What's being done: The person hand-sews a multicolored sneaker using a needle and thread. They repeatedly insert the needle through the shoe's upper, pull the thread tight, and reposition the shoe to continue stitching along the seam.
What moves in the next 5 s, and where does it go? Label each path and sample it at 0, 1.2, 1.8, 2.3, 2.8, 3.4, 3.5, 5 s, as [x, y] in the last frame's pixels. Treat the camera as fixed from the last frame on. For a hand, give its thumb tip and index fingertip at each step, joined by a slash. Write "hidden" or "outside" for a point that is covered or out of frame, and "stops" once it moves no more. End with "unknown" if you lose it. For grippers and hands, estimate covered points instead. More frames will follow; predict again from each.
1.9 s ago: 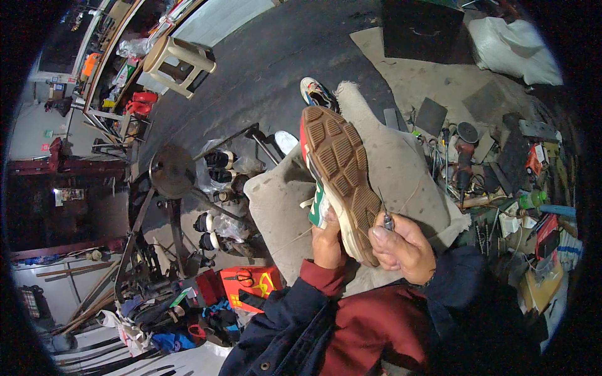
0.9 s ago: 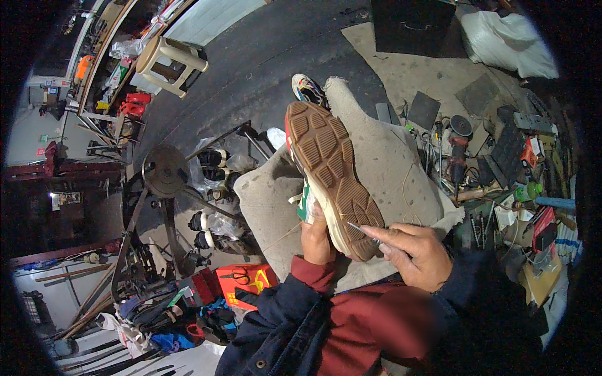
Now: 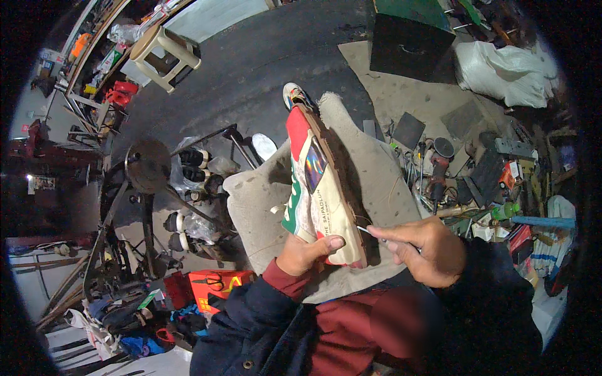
cream, red and green sneaker with brown sole: [320, 191] [318, 183] [333, 180] [337, 176] [313, 180] [337, 179] stops
metal stitching awl (needle): [373, 234] [348, 228] [366, 230] [359, 224] [367, 215] [393, 197] stops
tan sewing thread: [386, 197] hidden hidden hidden hidden hidden hidden [280, 238]
left hand: [342, 241]/[331, 193] [336, 244]/[327, 192] [346, 243]/[349, 215] [344, 242]/[348, 217] [332, 232]/[330, 194] [320, 231]/[320, 219] [324, 226]/[322, 219] [354, 216]/[354, 211]
right hand: [399, 245]/[375, 228] [361, 232]/[344, 227] [388, 234]/[364, 225] [361, 230]/[357, 220] [363, 225]/[364, 220] [385, 204]/[382, 204] [386, 203]/[383, 203] [387, 208]/[390, 196]

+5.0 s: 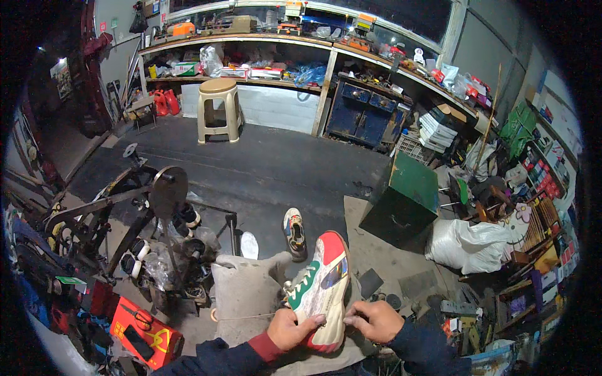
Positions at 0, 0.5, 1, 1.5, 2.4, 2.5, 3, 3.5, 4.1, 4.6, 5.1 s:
cream, red and green sneaker with brown sole: [322, 291] [326, 290] [324, 290] [315, 291] [302, 293] [301, 293] [301, 291] [306, 284] stops
metal stitching awl (needle): [353, 316] [356, 322] [369, 314] [355, 330] [339, 318] [340, 316] [333, 319] [333, 322] [376, 300] [375, 296] [387, 298]
tan sewing thread: [246, 318] [253, 319] [253, 318] [342, 320] [316, 326] [312, 328] [307, 325] [301, 321] [331, 313] [333, 307] [338, 310]
left hand: [322, 319]/[320, 318] [323, 319]/[325, 318] [322, 317]/[323, 315] [307, 314]/[308, 311] [225, 289]/[238, 308] [233, 287]/[242, 306] [254, 294]/[253, 301] [312, 320]/[314, 317] [313, 313]/[312, 312] [309, 313]/[307, 313] [308, 315]/[307, 313]
right hand: [346, 322]/[349, 315] [342, 334]/[353, 319] [355, 326]/[376, 318] [375, 326]/[352, 312] [313, 329]/[329, 322] [311, 329]/[329, 320] [308, 329]/[327, 318] [333, 329]/[333, 318] [372, 302]/[369, 303] [370, 299]/[372, 296] [391, 292]/[390, 300]

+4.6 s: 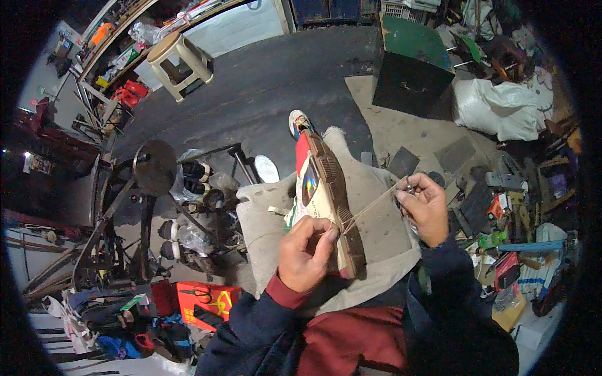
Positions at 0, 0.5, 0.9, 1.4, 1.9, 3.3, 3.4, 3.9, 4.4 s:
metal stitching awl (needle): [409, 187] [426, 182] [472, 207] [393, 225] [359, 238] [360, 244] [364, 242] [364, 245] [353, 258]
tan sewing thread: [371, 206] [379, 206] [384, 224] [352, 227] [255, 248] [381, 218] stops
left hand: [332, 233]/[331, 233] [333, 235]/[331, 232] [322, 231]/[327, 232] [173, 258]/[188, 260] [184, 236]/[196, 238] [232, 271]/[218, 260] [268, 277]/[256, 263] [324, 251]/[331, 239] [310, 234]/[323, 228]
right hand: [403, 192]/[406, 187] [428, 175]/[430, 185] [482, 197]/[477, 197] [376, 230]/[374, 236] [336, 254]/[357, 247] [334, 258]/[355, 251] [337, 256]/[357, 251] [348, 255]/[355, 246] [345, 265]/[346, 246]

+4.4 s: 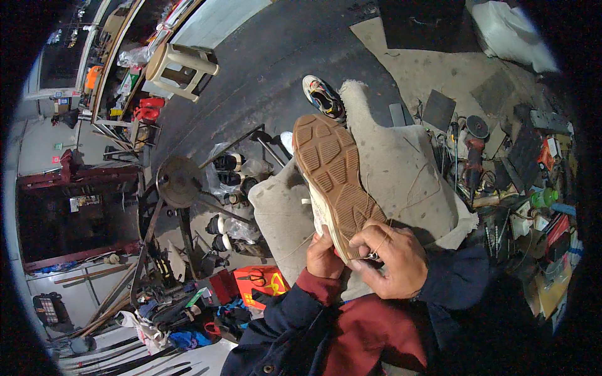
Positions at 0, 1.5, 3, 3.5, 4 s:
metal stitching awl (needle): [368, 256] [387, 245] [374, 233] [389, 229] [391, 218]
left hand: [326, 226]/[344, 214] [355, 252]/[344, 205] [349, 254]/[346, 204] [328, 261]/[343, 244] [320, 243]/[323, 225]
right hand: [360, 263]/[358, 244] [408, 262]/[385, 241] [362, 245]/[369, 235] [377, 239]/[383, 235] [385, 233]/[381, 225]

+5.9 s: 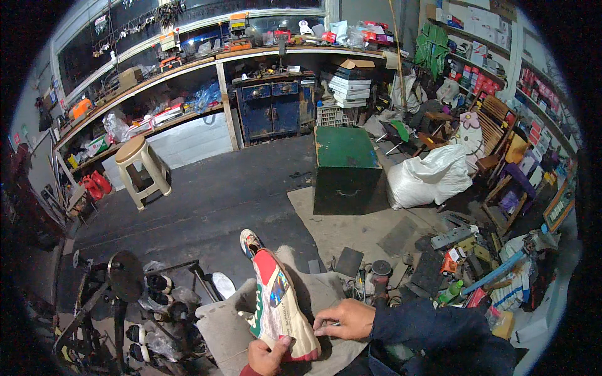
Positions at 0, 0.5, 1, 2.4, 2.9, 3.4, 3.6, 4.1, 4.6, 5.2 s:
cream, red and green sneaker with brown sole: [279, 308] [280, 308] [281, 306] [273, 315] [269, 316] [273, 306] [272, 306] [276, 307] [274, 307] [271, 315]
metal stitching awl (needle): [325, 325] [324, 326] [331, 318] [313, 326] [307, 329] [319, 342] [315, 335] [371, 291] [319, 326] [311, 324]
tan sewing thread: hidden hidden hidden [300, 332] [296, 334] [307, 343] [302, 337] [323, 317] [294, 331] [324, 302]
left hand: [286, 339]/[289, 339] [286, 336]/[292, 338] [287, 335]/[293, 333] [206, 343]/[229, 347] [164, 324]/[179, 339] [304, 340]/[300, 338] [294, 343]/[295, 339] [287, 336]/[285, 337] [286, 336]/[285, 334] [212, 339]/[224, 342]
right hand: [318, 335]/[319, 325] [318, 341]/[319, 323] [323, 333]/[336, 311] [294, 345]/[310, 334] [289, 346]/[303, 332] [317, 347]/[314, 338] [321, 344]/[314, 334] [384, 288]/[374, 293] [316, 332]/[311, 320] [295, 334]/[299, 327]

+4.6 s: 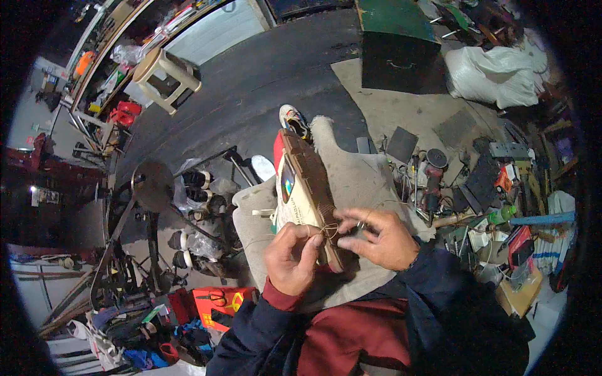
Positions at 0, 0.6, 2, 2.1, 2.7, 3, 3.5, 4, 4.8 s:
cream, red and green sneaker with brown sole: [304, 197] [301, 207] [296, 211] [296, 211] [306, 210] [294, 206] [299, 206] [306, 208] [305, 207]
metal stitching awl (needle): [359, 226] [350, 222] [345, 246] [345, 246] [340, 233] [342, 231] [337, 235] [454, 176] [356, 254]
tan sewing thread: [329, 228] [367, 194] [358, 210] [359, 210] [366, 198] [366, 198] [372, 210] [376, 216] [374, 224]
left hand: [317, 237]/[316, 234] [232, 241]/[247, 243] [198, 251]/[202, 256] [200, 252]/[203, 257] [228, 270]/[228, 260] [291, 269]/[285, 251] [303, 256]/[299, 236] [321, 256]/[312, 222] [319, 255]/[309, 224]
right hand: [355, 233]/[351, 216] [329, 235]/[335, 224] [321, 262]/[343, 253] [321, 262]/[343, 253] [323, 242]/[333, 238] [324, 238]/[332, 236] [322, 242]/[329, 237] [450, 178]/[450, 176] [363, 270]/[349, 247]

